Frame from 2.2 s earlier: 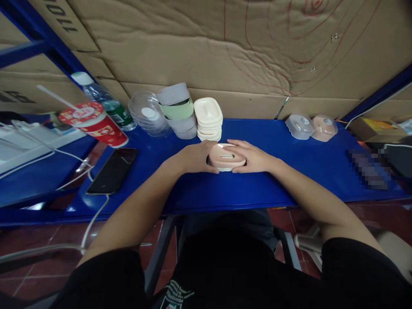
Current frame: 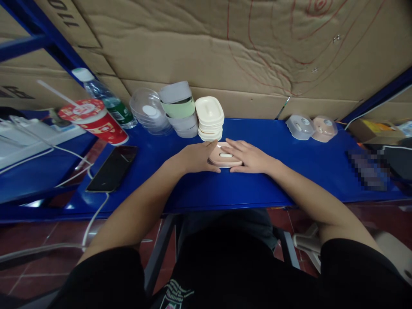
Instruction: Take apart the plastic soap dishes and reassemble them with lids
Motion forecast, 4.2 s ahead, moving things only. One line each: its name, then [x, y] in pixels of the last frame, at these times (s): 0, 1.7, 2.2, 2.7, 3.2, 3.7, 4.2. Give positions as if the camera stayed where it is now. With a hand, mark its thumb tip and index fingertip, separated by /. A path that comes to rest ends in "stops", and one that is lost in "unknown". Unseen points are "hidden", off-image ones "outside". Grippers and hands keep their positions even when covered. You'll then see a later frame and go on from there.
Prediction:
pink soap dish body: [225, 156] [229, 154] [229, 154] [230, 154] [230, 154] [256, 139] [277, 126]
clear plastic lid: [147, 106] hidden [240, 136] [229, 148] [230, 149] [257, 135] [277, 122]
right hand: [230, 172]/[221, 148] [235, 169]/[229, 134] [241, 155]/[253, 111] [233, 167]/[231, 132] [237, 167]/[229, 137] [260, 151]/[257, 129] [274, 134]/[271, 124]

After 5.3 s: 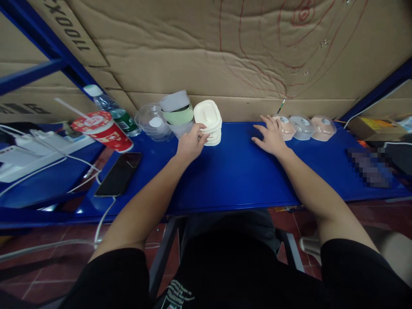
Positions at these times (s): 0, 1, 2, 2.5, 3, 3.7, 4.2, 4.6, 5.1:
cream soap dish base: [207, 115] [228, 159] stops
lavender soap dish body: [174, 100] [177, 101] [205, 117] [229, 146] [230, 156] stops
clear plastic lid: [153, 119] [153, 119] [153, 119] [153, 119] [153, 119] [153, 119] [153, 119] [153, 119] [140, 105]
left hand: [205, 135]/[205, 129] [184, 118]/[174, 102] [200, 128]/[188, 119] [219, 147]/[210, 130] [222, 152]/[215, 158] [213, 143]/[209, 138] [164, 134]/[154, 127] [158, 130]/[154, 126] [146, 121]/[136, 112]
right hand: [251, 138]/[252, 126] [247, 145]/[245, 135] [248, 140]/[249, 120] [246, 141]/[249, 146] [242, 151]/[249, 158] [240, 155]/[249, 156] [241, 154]/[243, 152] stops

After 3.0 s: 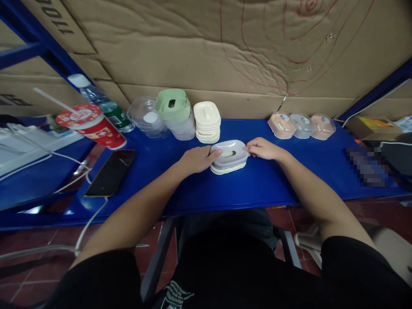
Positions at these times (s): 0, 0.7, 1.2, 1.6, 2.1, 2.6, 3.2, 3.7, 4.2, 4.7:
lavender soap dish body: [229, 154] [227, 157] [227, 157] [227, 157] [227, 157] [227, 157] [227, 158] [227, 155] [226, 152] [250, 133]
clear plastic lid: [146, 114] [146, 114] [148, 114] [148, 114] [133, 97] [222, 124] [228, 151] [227, 150] [226, 148] [250, 129]
left hand: [221, 150]/[213, 156] [212, 141]/[208, 136] [160, 131]/[149, 123] [154, 125]/[149, 121] [140, 116]/[129, 105] [207, 127]/[199, 134] [218, 146]/[217, 151] [219, 146]/[214, 147] [219, 149]/[212, 141] [221, 155]/[213, 140]
right hand: [242, 149]/[249, 157] [240, 153]/[249, 154] [240, 153]/[242, 150] [241, 152]/[241, 150] [241, 152]/[241, 149] [241, 155]/[248, 111] [237, 166]/[232, 137] [236, 165]/[229, 139] [237, 161]/[227, 138] [250, 147]/[256, 123]

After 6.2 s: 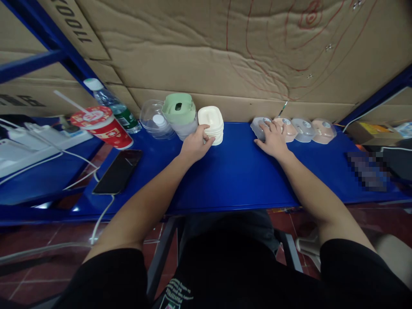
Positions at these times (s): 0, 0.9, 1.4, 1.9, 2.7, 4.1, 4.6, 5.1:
cream soap dish base: [210, 118] [230, 157] [225, 160] stops
green soap dish body: [178, 107] [178, 107] [179, 106] [170, 92] [231, 137] [227, 157] stops
left hand: [212, 139]/[209, 128] [222, 159]/[217, 155] [180, 121]/[174, 114] [179, 117]/[171, 110] [213, 138]/[215, 133] [214, 151]/[209, 156] [161, 117]/[160, 115] [162, 128]/[157, 128]
right hand: [255, 140]/[259, 125] [249, 152]/[238, 151] [241, 162]/[237, 159] [241, 161]/[236, 153] [252, 137]/[251, 143] [239, 153]/[250, 161] stops

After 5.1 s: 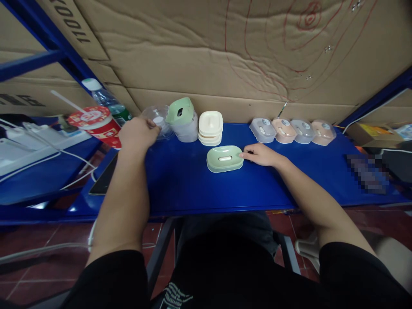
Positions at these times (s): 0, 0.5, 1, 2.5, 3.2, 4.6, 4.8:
green soap dish body: [225, 159] [225, 159] [225, 159] [228, 160] [237, 143] [243, 131] [244, 131]
clear plastic lid: [156, 118] [150, 87] [228, 144] [229, 154] [238, 138] [243, 127] [245, 127]
cream soap dish base: [210, 122] [210, 122] [210, 122] [210, 122] [211, 122] [225, 162] [225, 162]
left hand: [160, 129]/[155, 129] [149, 107]/[134, 104] [218, 142]/[209, 150] [222, 151]/[207, 162] [214, 147]/[209, 125] [203, 137]/[201, 133] [190, 128]/[182, 116]
right hand: [237, 155]/[249, 159] [238, 152]/[246, 156] [249, 140]/[243, 140] [228, 166]/[229, 151] [239, 154]/[232, 143] [245, 144]/[244, 135] [243, 146]/[242, 138]

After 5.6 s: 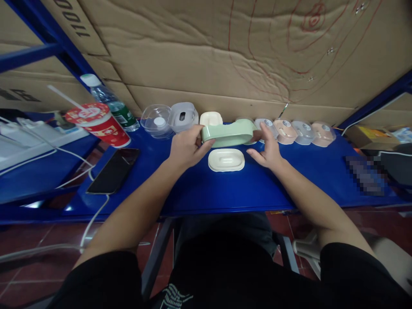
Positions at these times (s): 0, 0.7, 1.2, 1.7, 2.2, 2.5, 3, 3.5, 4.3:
green soap dish body: [227, 134] [228, 157] [227, 160] [227, 161] [227, 161] [227, 161] [227, 161] [227, 161] [229, 163]
clear plastic lid: [157, 119] [157, 119] [157, 119] [161, 120] [161, 120] [153, 104] [228, 132] [228, 152] [229, 159]
left hand: [211, 139]/[205, 135] [216, 149]/[214, 152] [215, 150]/[213, 154] [156, 119]/[155, 116] [162, 128]/[155, 127] [153, 113]/[142, 109] [208, 136]/[204, 137] [216, 144]/[215, 152] [219, 154]/[216, 162]
right hand: [245, 150]/[255, 119] [238, 152]/[234, 148] [235, 151]/[237, 157] [236, 153]/[234, 153] [236, 154]/[234, 154] [236, 154]/[234, 154] [248, 141]/[244, 129] [240, 150]/[247, 161] [239, 152]/[249, 164]

